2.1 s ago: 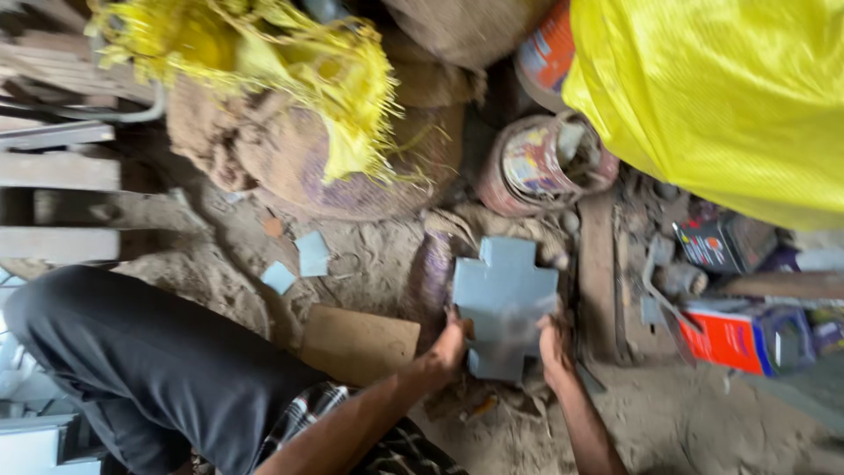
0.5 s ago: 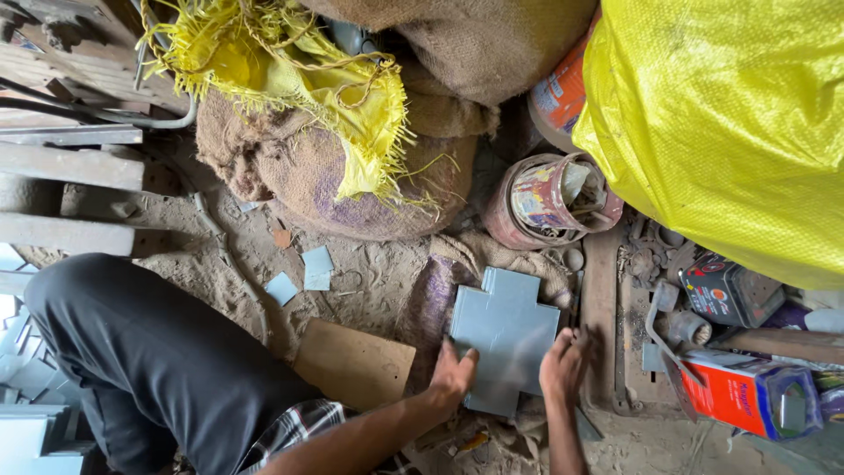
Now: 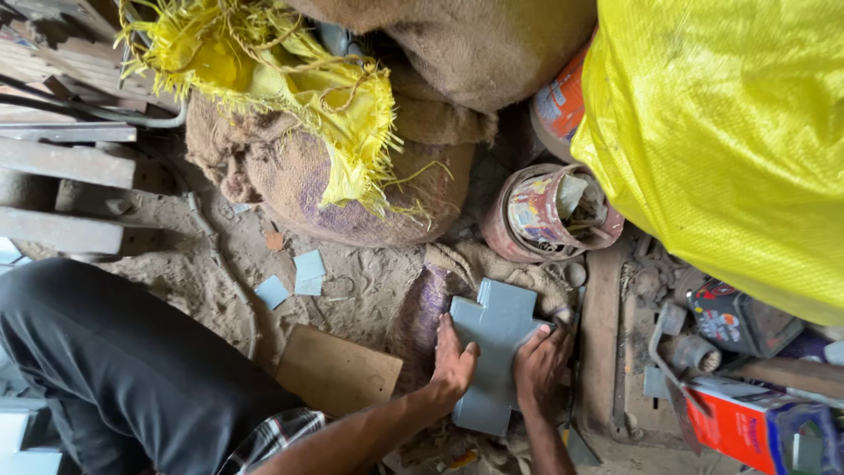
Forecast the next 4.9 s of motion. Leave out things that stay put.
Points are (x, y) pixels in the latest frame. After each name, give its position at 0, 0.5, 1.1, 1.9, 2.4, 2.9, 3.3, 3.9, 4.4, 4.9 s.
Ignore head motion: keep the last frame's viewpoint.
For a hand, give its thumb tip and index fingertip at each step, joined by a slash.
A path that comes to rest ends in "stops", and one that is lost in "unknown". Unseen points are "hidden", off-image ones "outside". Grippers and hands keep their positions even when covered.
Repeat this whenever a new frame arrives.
stack of cross-shaped metal sheets: (496, 354) (511, 353) (504, 350) (406, 391) stops
small square metal offcuts: (309, 273) (309, 273) (309, 273) (309, 273) (309, 273) (315, 279) (322, 285) (373, 297) (369, 302) (381, 299)
left hand: (479, 348)/(447, 318) (480, 344)/(450, 321) (484, 345)/(461, 326) (270, 271)/(296, 252) (232, 298)/(214, 283) (296, 293)/(288, 288) (294, 293)/(288, 296) (288, 303)/(274, 311) (287, 299)/(268, 297) (289, 303)/(268, 304)
right hand: (548, 327)/(567, 321) (558, 323)/(567, 315) (551, 318)/(561, 308) (511, 323)/(529, 304) (285, 334)/(261, 311) (311, 298)/(292, 290) (302, 298)/(300, 287) (366, 307)/(364, 290) (358, 313)/(355, 299) (375, 312)/(373, 298)

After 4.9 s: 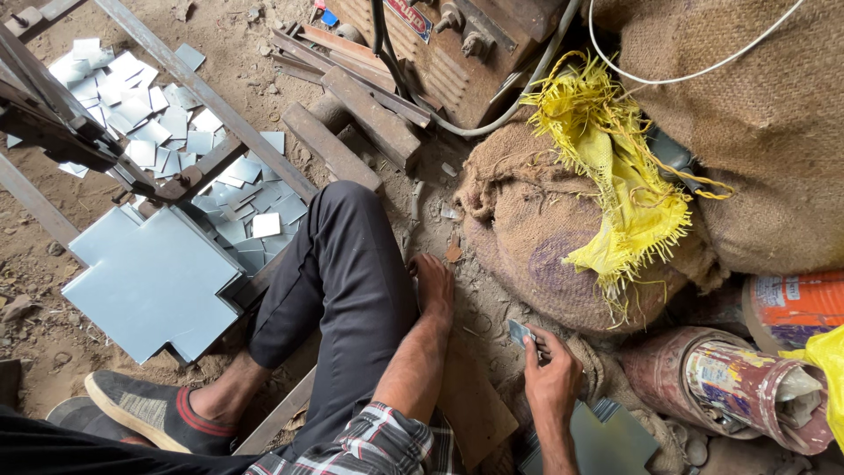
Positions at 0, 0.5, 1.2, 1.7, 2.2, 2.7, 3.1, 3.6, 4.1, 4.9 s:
small square metal offcuts: (521, 334) (527, 342) (521, 379) (529, 402) (522, 414) (531, 418) (533, 416) (520, 410) (521, 420) (527, 422)
left hand: (438, 284)/(423, 274) (516, 343)/(516, 311) (541, 382)/(543, 369) (539, 402)/(538, 390) (531, 403)/(525, 392) (540, 407)/(533, 395) (536, 395)/(530, 394) (527, 395)/(527, 387) (524, 397)/(523, 397) (531, 404)/(530, 397)
right hand: (529, 343)/(532, 331) (539, 350)/(549, 335) outside outside outside outside outside outside outside outside

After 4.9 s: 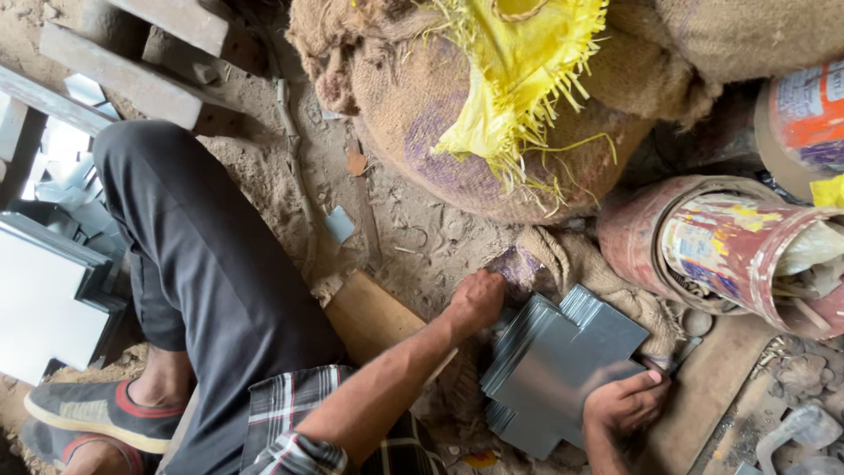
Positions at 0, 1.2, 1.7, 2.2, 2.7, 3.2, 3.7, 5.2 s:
small square metal offcuts: (504, 318) hidden (391, 232) (379, 234) (387, 242) (411, 251) (505, 352) (538, 357)
left hand: (495, 305)/(493, 296) (487, 263)/(482, 258) (389, 230)/(385, 223) (377, 242)/(372, 233) (383, 245)/(383, 238) (411, 254)/(410, 243) (498, 360)/(504, 338) (546, 358)/(523, 311)
right hand: (653, 372)/(656, 374) (660, 354)/(672, 359) (637, 336)/(640, 339) (462, 332)/(477, 321) (475, 347)/(483, 320) (476, 349)/(486, 322) (513, 365)/(521, 337) (616, 379)/(629, 376)

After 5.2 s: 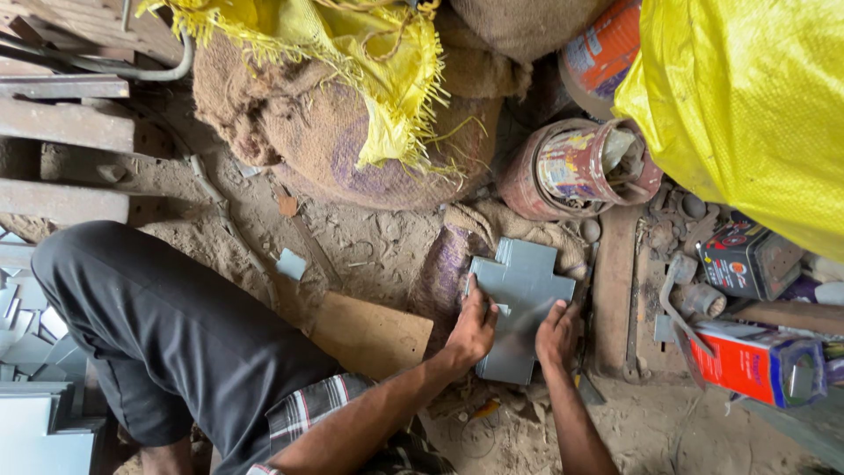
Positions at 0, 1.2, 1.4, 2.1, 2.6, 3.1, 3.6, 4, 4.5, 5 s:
small square metal offcuts: (493, 306) (485, 327) (480, 321) (462, 270) (453, 271) (462, 306) (469, 305) (466, 291) (466, 282) (470, 288)
left hand: (498, 303)/(469, 276) (482, 326)/(475, 309) (477, 320)/(464, 292) (458, 265)/(449, 259) (446, 263)/(448, 257) (445, 292)/(440, 281) (456, 296)/(445, 283) (453, 282)/(448, 272) (468, 282)/(464, 276) (456, 281)/(453, 272)
right hand: (563, 303)/(574, 299) (523, 265)/(581, 257) (531, 277)/(580, 275) (562, 279)/(590, 287) (561, 286)/(593, 299) (562, 289)/(598, 300) (569, 283)/(605, 298) (565, 285)/(596, 299) (564, 280)/(603, 293) (569, 280)/(609, 290)

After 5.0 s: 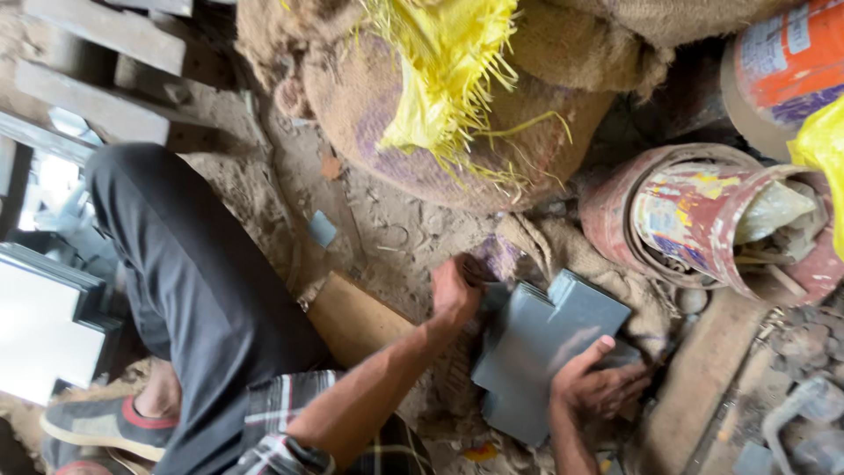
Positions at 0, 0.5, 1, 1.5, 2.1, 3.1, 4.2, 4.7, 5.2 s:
small square metal offcuts: (491, 296) (486, 296) (445, 339) (411, 302) (384, 273) (283, 210) stops
stack of cross-shaped metal sheets: (33, 330) (33, 330) (33, 330) (33, 330) (33, 330) (30, 358) outside outside outside
left hand: (477, 283)/(477, 273) (472, 284)/(435, 250) (413, 291)/(434, 264) outside outside outside outside outside outside
right hand: (610, 333)/(657, 360) (602, 335)/(646, 360) (600, 338)/(626, 357) (449, 301)/(433, 277) (407, 265)/(394, 240) outside outside outside outside

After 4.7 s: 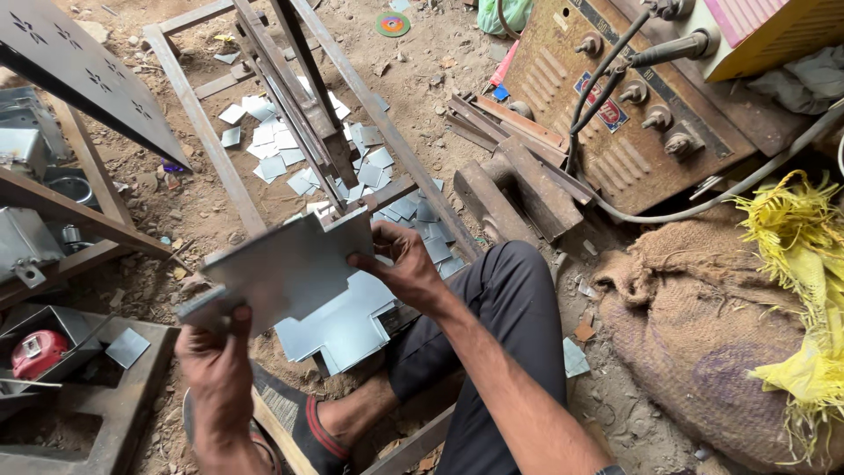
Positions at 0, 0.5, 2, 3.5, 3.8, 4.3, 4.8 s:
stack of cross-shaped metal sheets: (283, 270) (299, 279) outside outside outside outside outside
left hand: (243, 312)/(249, 306) (286, 299)/(272, 302) outside outside outside outside outside
right hand: (351, 264)/(353, 252) (347, 268)/(355, 228) outside outside outside outside outside

